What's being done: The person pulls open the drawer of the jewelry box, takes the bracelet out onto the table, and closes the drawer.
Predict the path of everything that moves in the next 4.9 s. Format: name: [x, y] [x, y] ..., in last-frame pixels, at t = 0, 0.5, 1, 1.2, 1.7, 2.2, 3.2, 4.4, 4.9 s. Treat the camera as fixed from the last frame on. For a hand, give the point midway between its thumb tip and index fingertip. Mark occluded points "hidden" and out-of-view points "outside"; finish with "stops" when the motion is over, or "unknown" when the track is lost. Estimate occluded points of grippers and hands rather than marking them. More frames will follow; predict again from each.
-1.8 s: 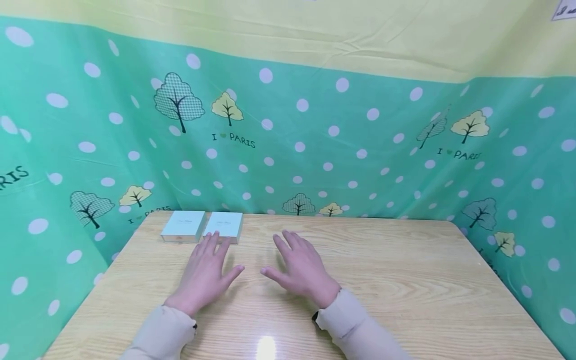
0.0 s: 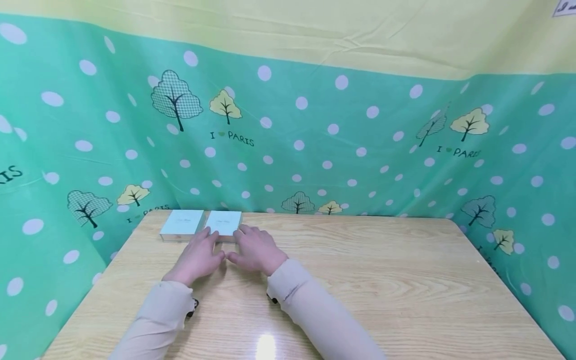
light blue jewelry box: [222, 225] [222, 225] [222, 225] [223, 225] [224, 226] [225, 227] [230, 231] [234, 233] [235, 234]

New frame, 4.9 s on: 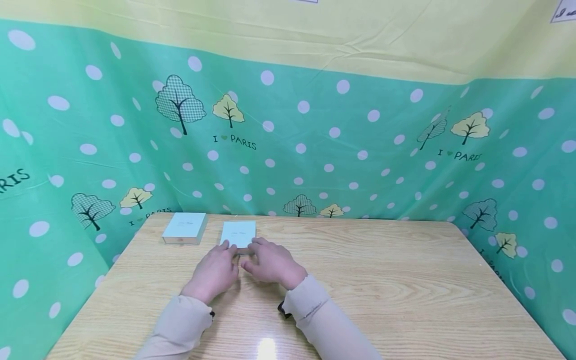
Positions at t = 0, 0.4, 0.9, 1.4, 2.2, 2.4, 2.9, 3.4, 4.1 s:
light blue jewelry box: [238, 236] [239, 237] [241, 238] [242, 238] [244, 239] [245, 239] [246, 240] stops
left hand: [230, 257] [231, 257] [233, 258] [234, 259] [238, 261] [238, 263] [240, 265] [243, 265] [244, 260]
right hand: [238, 257] [241, 257] [243, 257] [246, 257] [253, 257] [254, 258] [255, 256] [256, 256] [258, 252]

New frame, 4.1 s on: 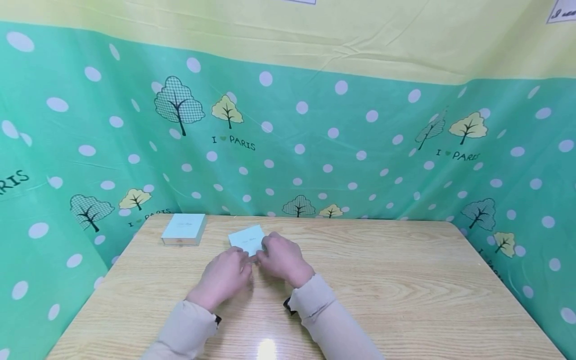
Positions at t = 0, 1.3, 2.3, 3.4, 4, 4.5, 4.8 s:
left hand: [243, 261] [234, 246] [236, 248] [239, 251] stops

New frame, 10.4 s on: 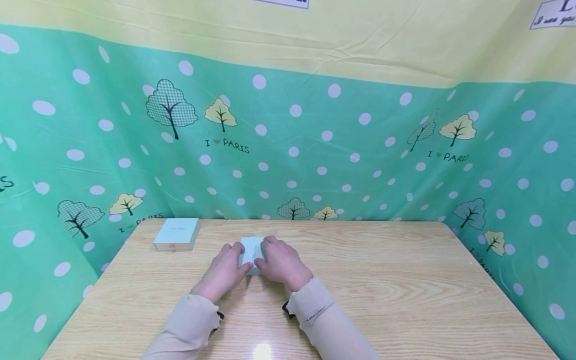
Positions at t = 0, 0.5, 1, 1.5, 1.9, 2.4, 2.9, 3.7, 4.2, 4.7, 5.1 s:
right hand: [255, 256] [267, 246] [275, 255] stops

